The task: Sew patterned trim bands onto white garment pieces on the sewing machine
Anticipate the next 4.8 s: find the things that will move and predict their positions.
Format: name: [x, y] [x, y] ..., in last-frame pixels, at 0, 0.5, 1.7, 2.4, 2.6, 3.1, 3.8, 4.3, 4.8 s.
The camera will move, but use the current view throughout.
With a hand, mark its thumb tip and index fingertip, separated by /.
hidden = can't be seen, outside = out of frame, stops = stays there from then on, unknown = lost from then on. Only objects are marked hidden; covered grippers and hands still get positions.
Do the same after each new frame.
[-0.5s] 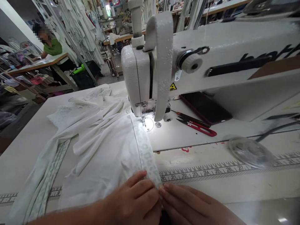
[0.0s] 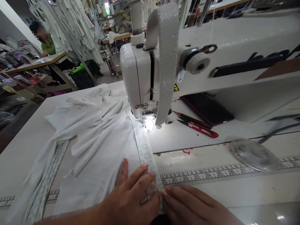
white garment with patterned trim: [101, 153] [102, 147] [99, 122] [91, 114] [89, 111] [90, 113] [83, 123] [57, 149] [33, 174]
left hand: [156, 196]/[158, 196] [151, 182]/[154, 184] [142, 146]/[147, 144] [140, 135]/[144, 134] [138, 127]/[140, 129] [137, 125]/[135, 130] [137, 127]/[138, 127] [49, 170]/[67, 163] outside/[30, 206]

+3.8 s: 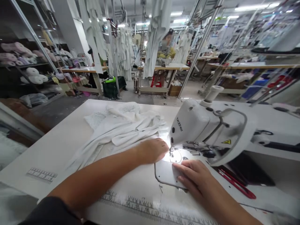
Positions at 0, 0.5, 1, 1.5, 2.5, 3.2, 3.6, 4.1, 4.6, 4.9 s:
white garment with patterned trim: [120, 131] [114, 150] [101, 165] [109, 158] [116, 159] [112, 162] [109, 162] [112, 161] [112, 161] [114, 160]
red thread snips: [235, 184] [235, 184] [235, 184] [235, 184] [235, 184] [219, 180] [194, 201] outside outside outside
left hand: [166, 154]/[167, 154] [108, 165]/[116, 165] [75, 199]/[84, 190] [103, 209]/[111, 205] [111, 208]/[113, 212] outside/[115, 221] outside/[113, 222] outside/[115, 224] outside outside
right hand: [180, 176]/[172, 166] [157, 191]/[152, 160] [116, 201]/[118, 210] [118, 199]/[118, 211] [190, 172]/[187, 162] [215, 180]/[210, 172] unknown

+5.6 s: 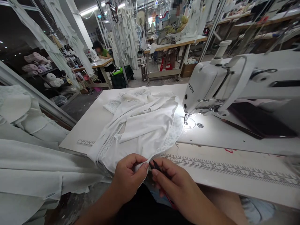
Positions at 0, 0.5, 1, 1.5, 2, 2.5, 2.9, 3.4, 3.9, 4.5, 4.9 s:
red thread snips: [159, 169] [159, 167] [159, 164] [159, 166] [158, 166] [160, 167] [160, 166] [161, 164] [162, 164] [161, 161] [162, 164]
left hand: [146, 164]/[147, 164] [146, 164]/[148, 165] [148, 165]/[150, 168] [150, 162]/[147, 163] [150, 161]/[147, 163] [149, 163]/[148, 166] [149, 163]/[149, 168] [149, 162]/[150, 168] [150, 161]/[150, 168] stops
right hand: [151, 168]/[151, 176] [151, 168]/[151, 175] [153, 165]/[153, 171] [152, 167]/[152, 174] [151, 167]/[151, 176] [154, 167]/[154, 175] [156, 166]/[155, 174] [157, 164]/[158, 174] [158, 164]/[159, 173] [158, 164]/[157, 168] [158, 166]/[155, 169]

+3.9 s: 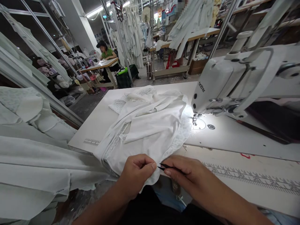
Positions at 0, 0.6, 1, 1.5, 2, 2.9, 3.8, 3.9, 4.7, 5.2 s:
red thread snips: [169, 168] [168, 165] [169, 168] [169, 169] [167, 165] [176, 155] [169, 167] stops
left hand: [156, 164]/[155, 170] [156, 162]/[157, 168] [156, 162]/[156, 169] [158, 162]/[155, 171] [163, 167]/[162, 177] [158, 162]/[155, 164] [156, 162]/[157, 163] [156, 162]/[157, 163] [156, 163]/[158, 163] [155, 161]/[157, 166]
right hand: [165, 168]/[165, 177] [164, 168]/[163, 172] [164, 169]/[161, 172] [165, 170]/[159, 170] [164, 167]/[161, 167] [169, 159]/[163, 145] [165, 167]/[154, 157] stops

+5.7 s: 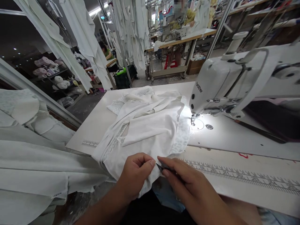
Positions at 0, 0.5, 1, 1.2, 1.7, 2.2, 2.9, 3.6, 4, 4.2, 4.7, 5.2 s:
left hand: [155, 161]/[153, 168] [155, 161]/[156, 167] [156, 165]/[157, 164] [156, 167]/[156, 163] [155, 166]/[153, 165] [154, 167]/[155, 167] [154, 167]/[155, 166] [157, 162]/[154, 168] [159, 161]/[155, 167] [157, 160]/[156, 167] [155, 162]/[157, 168] [157, 161]/[155, 168]

